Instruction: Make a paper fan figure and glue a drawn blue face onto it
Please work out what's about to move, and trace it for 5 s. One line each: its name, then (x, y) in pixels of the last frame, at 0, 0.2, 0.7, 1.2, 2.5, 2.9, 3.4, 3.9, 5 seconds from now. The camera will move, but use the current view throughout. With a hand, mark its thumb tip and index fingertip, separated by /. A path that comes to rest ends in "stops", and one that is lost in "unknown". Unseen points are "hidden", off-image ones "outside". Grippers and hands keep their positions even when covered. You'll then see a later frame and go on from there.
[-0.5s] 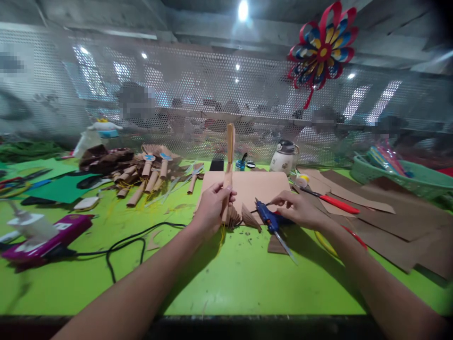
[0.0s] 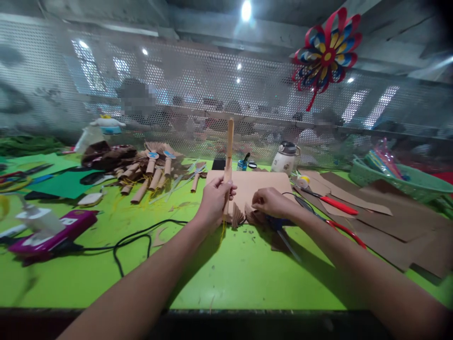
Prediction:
large pleated paper fan with rolled handle: (229, 168) (232, 168) (235, 171) (257, 177) (265, 177) (265, 178) (266, 177) (265, 177) (261, 176)
small pleated brown paper wing: (250, 214) (250, 214) (250, 204) (264, 179) (269, 177) (269, 178) (270, 177) (269, 179) (256, 188)
left hand: (234, 182)/(233, 180) (236, 184)/(235, 182) (241, 187)/(239, 184) (263, 203)/(259, 194) (265, 199)/(263, 201) (263, 200)/(262, 203) stops
right hand: (255, 206)/(253, 208) (258, 219)/(261, 220) (256, 214)/(260, 217) (263, 189)/(264, 193) (263, 191)/(264, 197) (262, 194)/(262, 198) (262, 195)/(261, 199) (261, 196)/(261, 200) (273, 190)/(269, 198)

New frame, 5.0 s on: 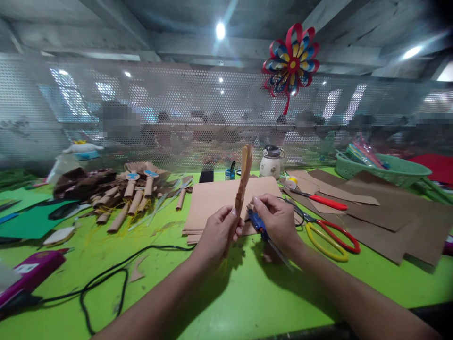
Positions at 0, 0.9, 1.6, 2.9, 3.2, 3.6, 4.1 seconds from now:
large pleated paper fan with rolled handle: (242, 187) (246, 184) (254, 187) (207, 171) (211, 173) (219, 176) (230, 178)
small pleated brown paper wing: (239, 199) (234, 190) (237, 192) (195, 178) (198, 179) (205, 181) (216, 185)
small pleated brown paper wing: hidden hidden hidden (225, 234) (226, 233) (237, 216) (246, 219)
left hand: (244, 211)/(244, 216) (238, 213)/(249, 214) (247, 212)/(252, 218) (219, 192)/(219, 198) (223, 196)/(220, 199) (229, 201)/(226, 204) (244, 209)/(237, 210)
right hand: (255, 200)/(253, 209) (250, 200)/(246, 209) (249, 203)/(250, 210) (229, 232)/(222, 234) (229, 229)/(225, 232) (247, 221)/(239, 223) (248, 216)/(243, 218)

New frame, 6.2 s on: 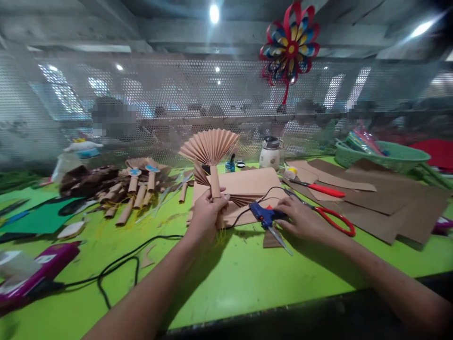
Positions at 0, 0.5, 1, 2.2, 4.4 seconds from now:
large pleated paper fan with rolled handle: (213, 166) (212, 164) (233, 168) (244, 172) (245, 173)
blue hot glue gun: (265, 216) (264, 214) (293, 187) (291, 196) hidden
small pleated brown paper wing: (202, 175) (202, 175) (225, 179) (236, 181) (235, 182)
small pleated brown paper wing: (243, 199) (243, 203) (261, 226) (267, 244) (269, 243)
left hand: (232, 196)/(225, 190) (232, 197)/(228, 190) (244, 210)/(247, 202) (253, 222)/(260, 212) (253, 222)/(260, 211)
right hand: (277, 217)/(273, 212) (272, 213)/(266, 208) (299, 204)/(281, 205) (293, 213)/(284, 219) unknown

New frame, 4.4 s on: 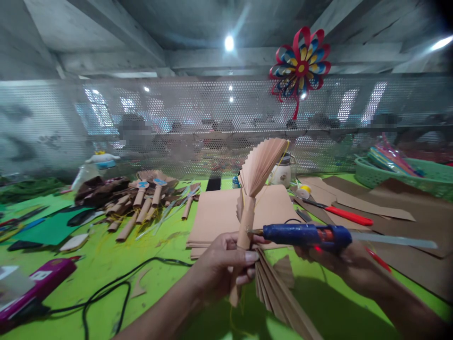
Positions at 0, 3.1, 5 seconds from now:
blue hot glue gun: hidden (308, 231) (314, 223)
left hand: (259, 261)/(267, 245) (258, 259)/(265, 244) (253, 251)/(263, 237)

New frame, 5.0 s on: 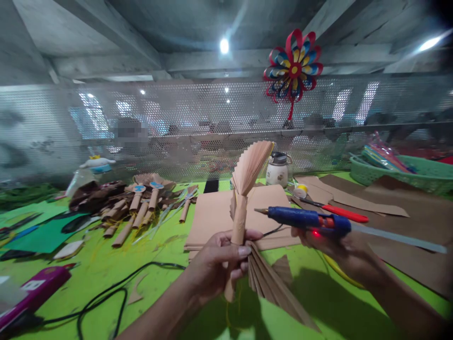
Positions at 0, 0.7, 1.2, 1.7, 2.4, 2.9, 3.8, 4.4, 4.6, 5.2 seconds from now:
large pleated paper fan with rolled handle: (242, 195) (231, 187) (216, 188) (218, 191) (255, 206) (260, 207) (264, 205) (269, 210) stops
blue hot glue gun: (309, 222) (260, 208) (239, 202) stops
small pleated brown paper wing: (233, 205) (218, 199) (206, 200) (209, 204) (240, 216) (244, 212) (248, 213) (255, 215) stops
small pleated brown paper wing: (273, 286) (263, 262) (250, 238) (261, 237) (275, 231) (279, 230) (282, 225) (281, 219) (282, 218) (284, 217)
left hand: (250, 252)/(259, 237) (242, 246)/(247, 231) (235, 228)/(237, 218) (243, 232)/(242, 221) (263, 251)/(261, 248) (258, 240)/(251, 237) (264, 242)/(254, 241) (265, 243)/(261, 245) stops

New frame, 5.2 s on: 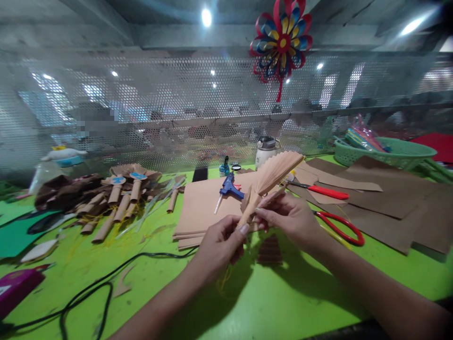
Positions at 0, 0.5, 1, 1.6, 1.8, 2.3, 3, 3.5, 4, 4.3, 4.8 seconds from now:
large pleated paper fan with rolled handle: (258, 194) (256, 196) (256, 197) (256, 197) (255, 196) (252, 193) (247, 190) (245, 187) (245, 189) (245, 189) (244, 186)
small pleated brown paper wing: (246, 200) (243, 203) (243, 203) (242, 203) (241, 202) (235, 198) (227, 189) (224, 187) stops
small pleated brown paper wing: (271, 198) (269, 204) (267, 203) (266, 201) (265, 200) (259, 206) (254, 211) stops
left hand: (252, 225)/(252, 229) (249, 222)/(245, 231) (247, 223)/(243, 232) (245, 223)/(241, 232) (245, 222)/(240, 234) (240, 221)/(237, 226) (234, 222)/(228, 217) (232, 220)/(225, 213) (229, 219)/(225, 218) (228, 219)/(225, 221) (231, 223)/(226, 210)
right hand: (257, 213)/(259, 213) (252, 219)/(255, 221) (252, 218)/(251, 216) (251, 215)/(251, 217) (250, 216)/(252, 217) (259, 203)/(260, 211) (258, 209)/(256, 214) (257, 208)/(253, 212) (254, 208)/(251, 215) (255, 209)/(250, 213) (257, 206)/(253, 209)

